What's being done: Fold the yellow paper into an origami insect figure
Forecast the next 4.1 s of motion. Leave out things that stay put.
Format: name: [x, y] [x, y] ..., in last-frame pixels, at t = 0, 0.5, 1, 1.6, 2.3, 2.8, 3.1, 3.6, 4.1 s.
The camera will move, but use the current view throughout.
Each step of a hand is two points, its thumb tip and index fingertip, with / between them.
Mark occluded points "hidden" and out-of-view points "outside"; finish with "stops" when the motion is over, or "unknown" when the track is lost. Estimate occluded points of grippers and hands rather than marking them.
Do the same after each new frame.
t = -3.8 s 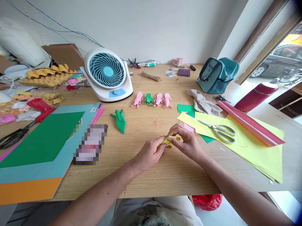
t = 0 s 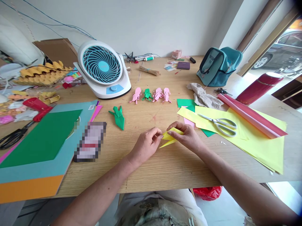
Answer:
folded yellow origami paper: [170, 136] [170, 138] [172, 140] [169, 128] [166, 126] [162, 133] [160, 134] [154, 131] [152, 129]
left hand: [162, 137]/[162, 139] [163, 138]/[160, 141] [167, 142]/[164, 146] [165, 134]/[163, 135] [166, 135]/[163, 138] [161, 129]/[159, 134] [161, 129]/[155, 137] [154, 124]/[147, 135] [150, 125]/[146, 136]
right hand: [167, 133]/[169, 133] [166, 135]/[168, 134] [168, 132]/[167, 130] [170, 128]/[170, 122] [165, 137]/[164, 131] [162, 145]/[164, 143] [162, 144]/[164, 143] [162, 140]/[164, 145] [161, 138]/[165, 141]

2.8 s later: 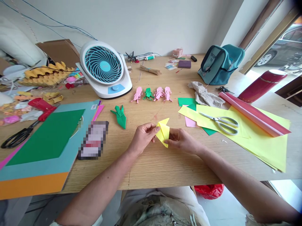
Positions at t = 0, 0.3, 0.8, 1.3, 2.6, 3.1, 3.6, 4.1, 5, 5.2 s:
folded yellow origami paper: [163, 132] [161, 133] [155, 129] [153, 128] [162, 129] [165, 132] stops
left hand: [163, 128]/[160, 132] [162, 128]/[157, 135] [155, 123]/[149, 133] [151, 123]/[148, 134] [164, 131]/[164, 132] [171, 139]/[170, 135] [173, 138]/[172, 138] [171, 133]/[172, 134] stops
right hand: [163, 143]/[165, 141] [163, 143]/[166, 141] [163, 138]/[165, 143] [163, 137]/[166, 140] [173, 124]/[174, 128] [171, 131]/[170, 133] [170, 133]/[168, 133] [170, 134]/[169, 134] [169, 135]/[169, 137] [169, 136]/[170, 138]

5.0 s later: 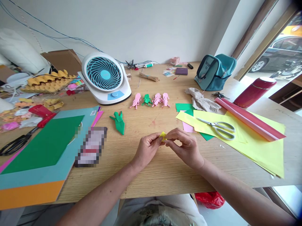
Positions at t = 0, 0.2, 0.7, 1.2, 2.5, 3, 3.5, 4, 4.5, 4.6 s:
folded yellow origami paper: [163, 137] [163, 137] [164, 138] [165, 140] [163, 144] stops
left hand: [167, 137]/[170, 138] [167, 138]/[170, 139] [167, 139]/[171, 140] [169, 141]/[171, 141] [164, 137]/[162, 139] [164, 138]/[160, 139] [165, 140]/[161, 140] [165, 141]/[162, 142] [162, 137]/[161, 139] [162, 137]/[161, 139]

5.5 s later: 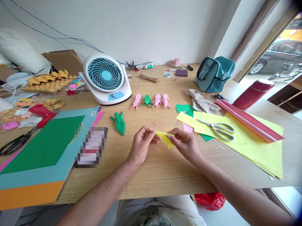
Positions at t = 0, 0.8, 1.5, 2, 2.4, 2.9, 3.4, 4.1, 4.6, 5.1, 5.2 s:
folded yellow origami paper: [166, 139] [170, 141] [168, 138] [169, 132] [169, 136] [170, 141] [170, 151] [169, 149] stops
left hand: [157, 131]/[154, 133] [164, 139]/[163, 142] [162, 137]/[162, 140] [163, 136]/[161, 139] [167, 140]/[164, 145] [171, 150]/[163, 145] [167, 150]/[173, 149] [163, 148]/[173, 143] stops
right hand: [167, 136]/[166, 138] [167, 139]/[169, 142] [171, 133]/[167, 136] [169, 134]/[171, 138] [171, 131]/[175, 140] [167, 132]/[170, 136] [165, 138]/[166, 139] [178, 171]/[167, 154] [177, 186]/[164, 157] [177, 180]/[163, 158] [173, 175]/[161, 154]

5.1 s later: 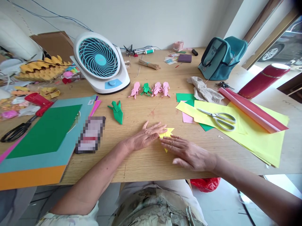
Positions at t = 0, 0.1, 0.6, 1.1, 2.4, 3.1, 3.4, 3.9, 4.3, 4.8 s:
folded yellow origami paper: [167, 135] [167, 137] [167, 136] [169, 141] [167, 141] [167, 139] [168, 139] [166, 138] [164, 142] [166, 147]
left hand: [161, 136]/[170, 131] [161, 136]/[170, 130] [161, 136]/[169, 130] [180, 134]/[183, 119] [176, 121]/[173, 107] [175, 119]/[169, 108] [173, 118]/[168, 105] [160, 123]/[160, 113] [162, 139]/[159, 135] [160, 140]/[162, 133]
right hand: [173, 167]/[160, 147] [169, 162]/[158, 143] [169, 183]/[158, 149] unknown

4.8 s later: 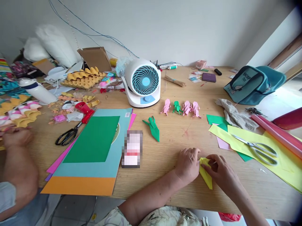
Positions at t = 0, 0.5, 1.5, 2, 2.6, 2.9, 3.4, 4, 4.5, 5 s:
folded yellow origami paper: [205, 171] [205, 174] [208, 145] [201, 147] [202, 146] [201, 140] [204, 142] [203, 135] stops
left hand: [198, 162]/[200, 155] [202, 173]/[197, 162] [209, 143]/[202, 141] [206, 144]/[205, 140] [197, 136]/[202, 144] [200, 139]/[197, 139] [207, 144]/[204, 145] [205, 144]/[201, 148] [206, 145]/[202, 155] [204, 147]/[202, 157]
right hand: [203, 163]/[206, 161] [203, 167]/[206, 164] [212, 136]/[208, 133] [204, 140]/[199, 136] [206, 141]/[204, 141] [206, 140]/[203, 139] [212, 136]/[207, 136] [208, 138]/[206, 139] [204, 142]/[202, 145] [206, 139]/[205, 146]

